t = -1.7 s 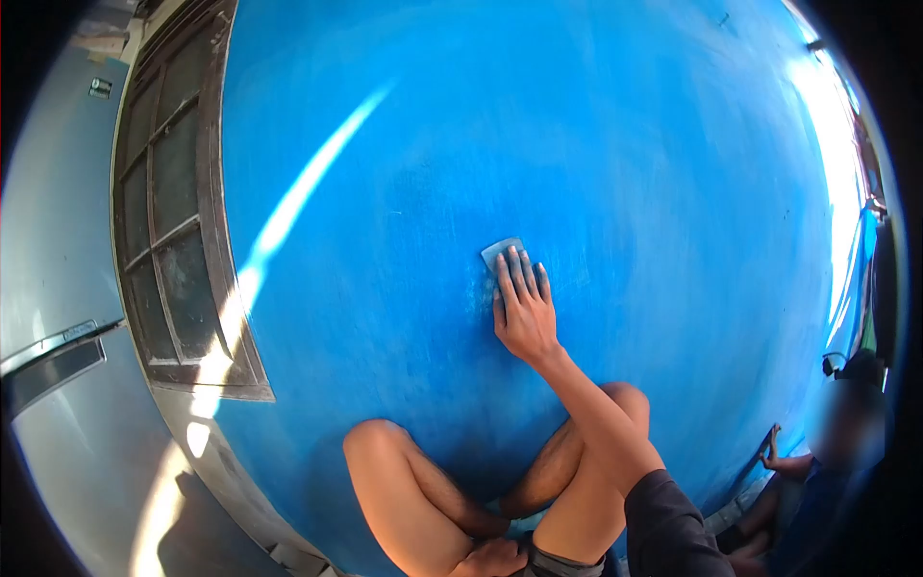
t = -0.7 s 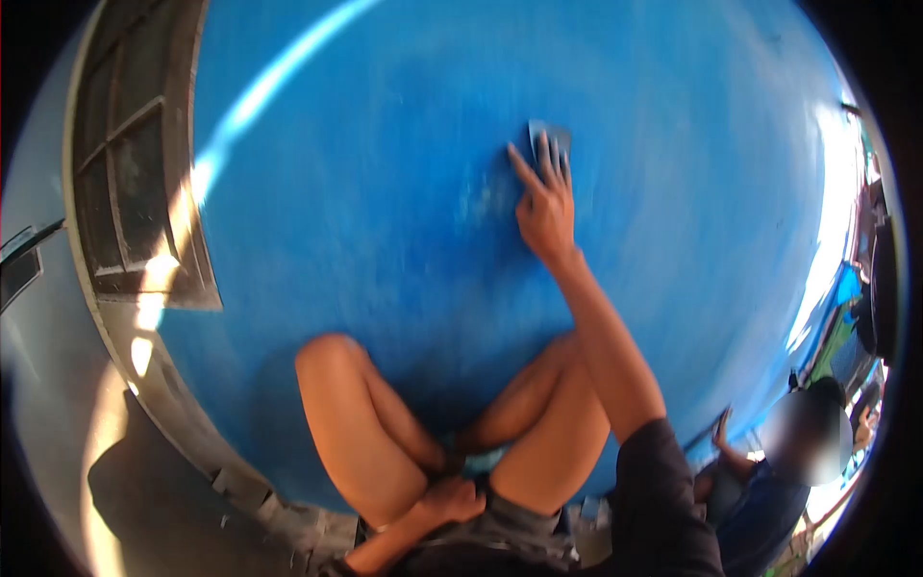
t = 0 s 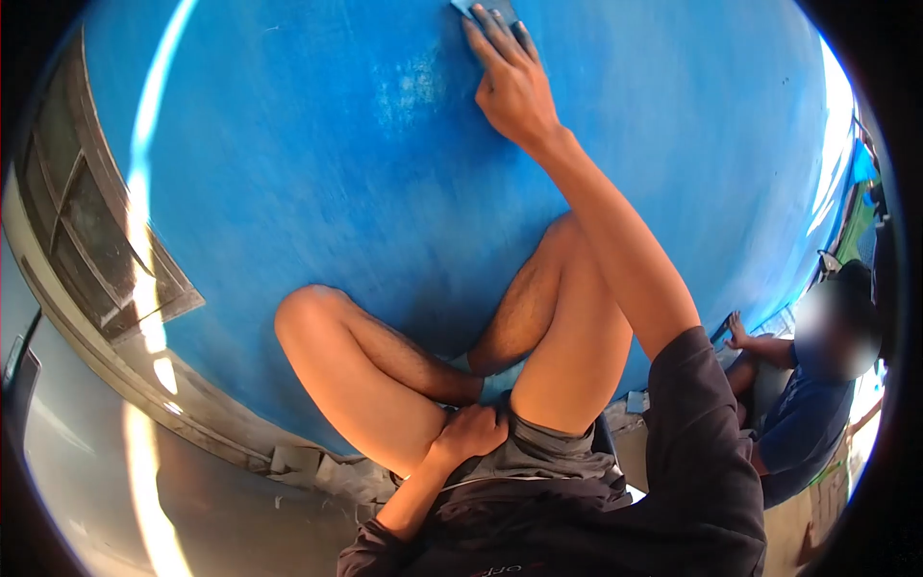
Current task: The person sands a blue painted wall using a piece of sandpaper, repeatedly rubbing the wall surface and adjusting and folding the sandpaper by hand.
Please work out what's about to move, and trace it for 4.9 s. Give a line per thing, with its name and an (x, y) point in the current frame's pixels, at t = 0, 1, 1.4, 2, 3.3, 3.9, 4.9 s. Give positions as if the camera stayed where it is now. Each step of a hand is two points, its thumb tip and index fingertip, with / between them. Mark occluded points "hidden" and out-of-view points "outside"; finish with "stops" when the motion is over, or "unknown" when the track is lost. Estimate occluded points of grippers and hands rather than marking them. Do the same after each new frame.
blue-dusted piece of sandpaper: (485, 12) (487, 18) (489, 17) (468, 41) (445, 52) (527, 29) (564, 27)
right hand: (499, 67)/(463, 20) (492, 74)/(464, 27) (491, 74)/(467, 24) (432, 100)/(446, 52) (416, 126)/(413, 76) (475, 73)/(499, 28) (500, 57)/(544, 21)

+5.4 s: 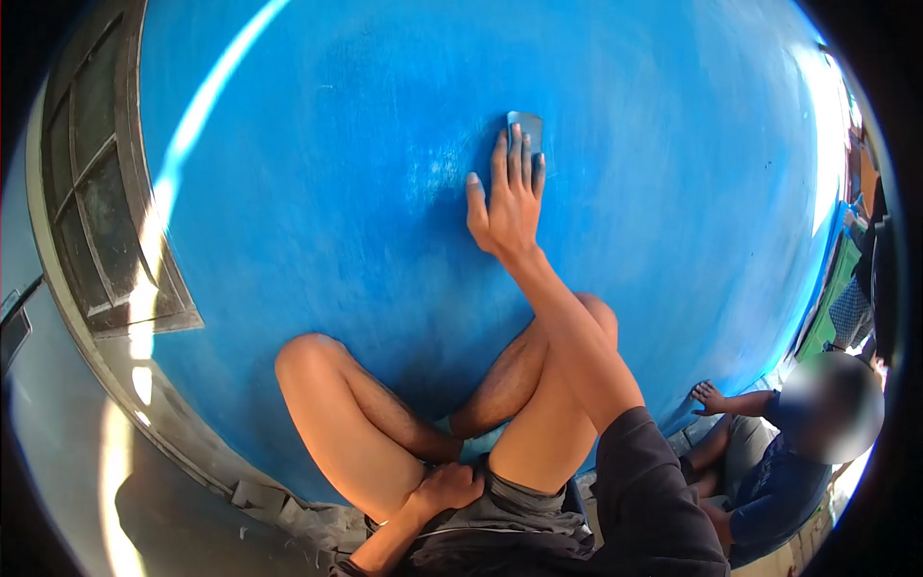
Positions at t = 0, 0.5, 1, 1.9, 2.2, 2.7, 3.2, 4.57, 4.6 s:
blue-dusted piece of sandpaper: (525, 134) (550, 142) (521, 127) (477, 143) (461, 108) (515, 96) (476, 111) (456, 138) (454, 139)
right hand: (472, 177)/(503, 135) (529, 196)/(543, 146) (495, 179)/(504, 131) (443, 191)/(459, 144) (421, 153)/(441, 110) (477, 147)/(489, 103) (444, 160)/(462, 113) (438, 182)/(438, 135) (438, 167)/(443, 120)

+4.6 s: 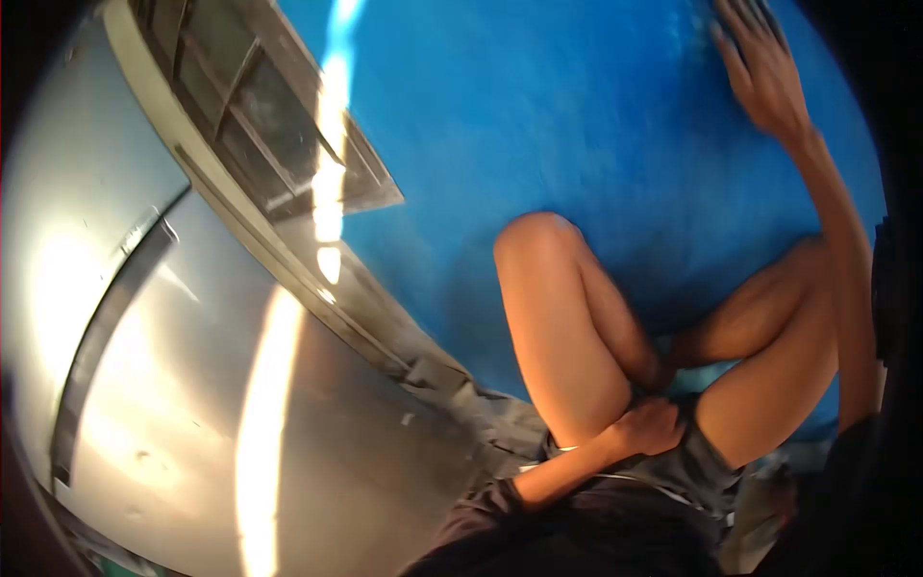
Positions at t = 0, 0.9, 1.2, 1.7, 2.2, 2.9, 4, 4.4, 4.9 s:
blue-dusted piece of sandpaper: outside (677, 9) outside (725, 32) hidden hidden (648, 333) stops
right hand: (704, 29)/outside (686, 67)/(671, 15) (691, 45)/outside (730, 92)/(726, 36) (762, 48)/(772, 10) unknown

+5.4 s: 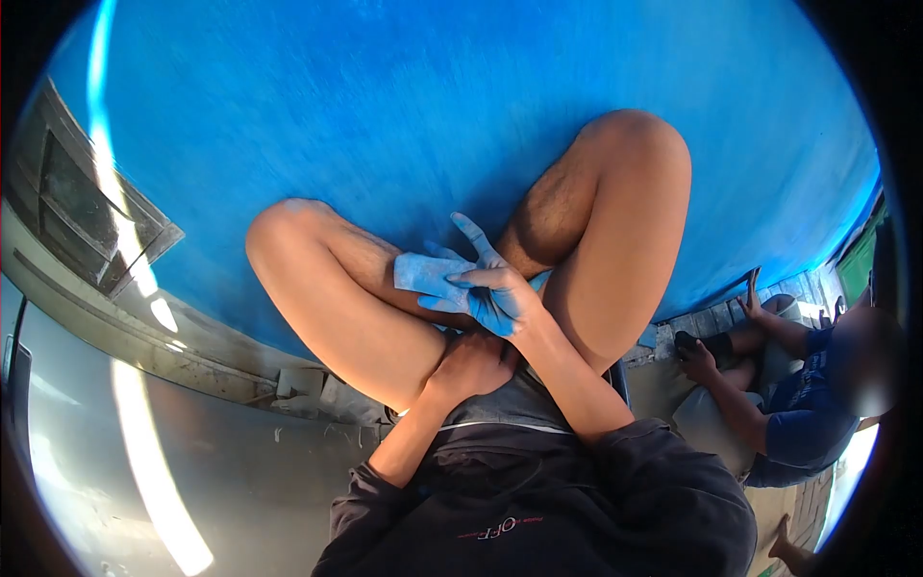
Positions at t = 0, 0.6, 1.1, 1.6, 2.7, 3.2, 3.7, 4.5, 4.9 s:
blue-dusted piece of sandpaper: (431, 274) (427, 258) (425, 270) (433, 274) outside outside outside outside outside
left hand: (513, 353)/(505, 338) (512, 351)/(503, 341) (513, 350)/(505, 341) (512, 350)/(503, 341) (515, 355)/(496, 357) (517, 351)/(503, 356) stops
right hand: (455, 282)/(448, 217) (457, 272)/(437, 229) (452, 260)/(422, 253) (444, 280)/(426, 254) outside (386, 10)/outside (382, 18)/outside (406, 13)/outside unknown

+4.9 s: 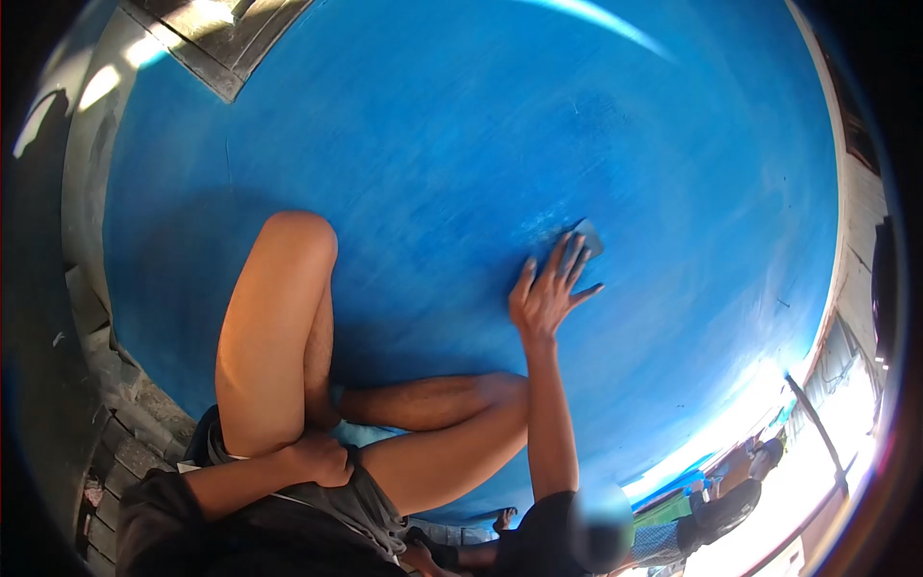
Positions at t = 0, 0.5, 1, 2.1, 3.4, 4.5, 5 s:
blue-dusted piece of sandpaper: (587, 238) (611, 241) (551, 225) (599, 233) (578, 226) (563, 229) (437, 257)

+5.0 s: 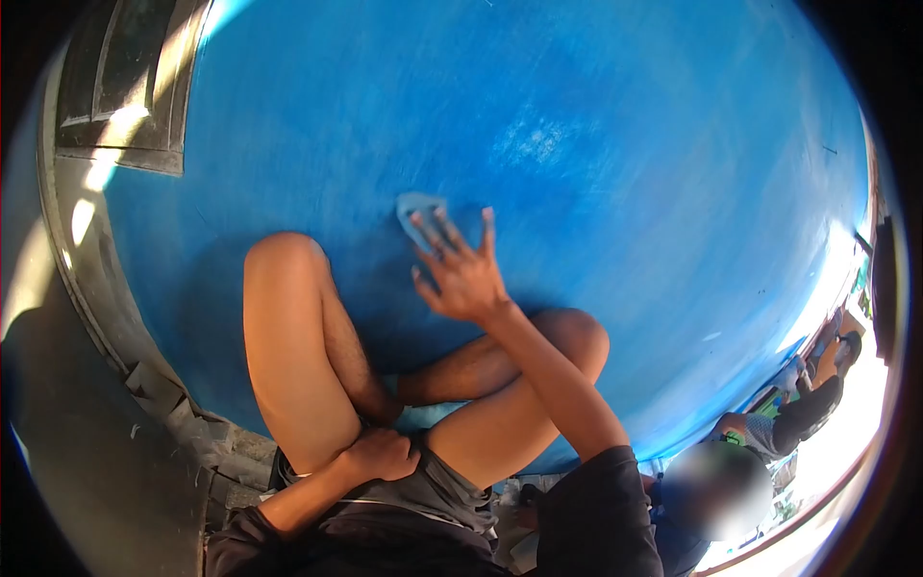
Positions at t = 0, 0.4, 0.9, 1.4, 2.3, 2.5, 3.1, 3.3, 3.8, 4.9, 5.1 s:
blue-dusted piece of sandpaper: (423, 218) (416, 342) (405, 370) (392, 378) (391, 380) (390, 380) (390, 378) (391, 378) (407, 362) (557, 180) (579, 157)
left hand: (418, 455)/(397, 456) (417, 453)/(397, 453) (398, 393)/(391, 372) (376, 383)/(371, 377) (377, 389)/(363, 376) (376, 387)/(361, 370) (378, 386)/(368, 369) (377, 387)/(370, 372) (389, 386)/(364, 353) (410, 404)/(400, 373) (410, 406)/(403, 377)
right hand: (423, 264)/(421, 236) (407, 352)/(418, 321) (412, 374)/(417, 342) (416, 368)/(412, 353) (413, 374)/(412, 367) (411, 376)/(409, 370) (406, 393)/(401, 386) (403, 390)/(396, 372) (402, 384)/(405, 353) (540, 214)/(553, 170) (553, 191)/(569, 151)

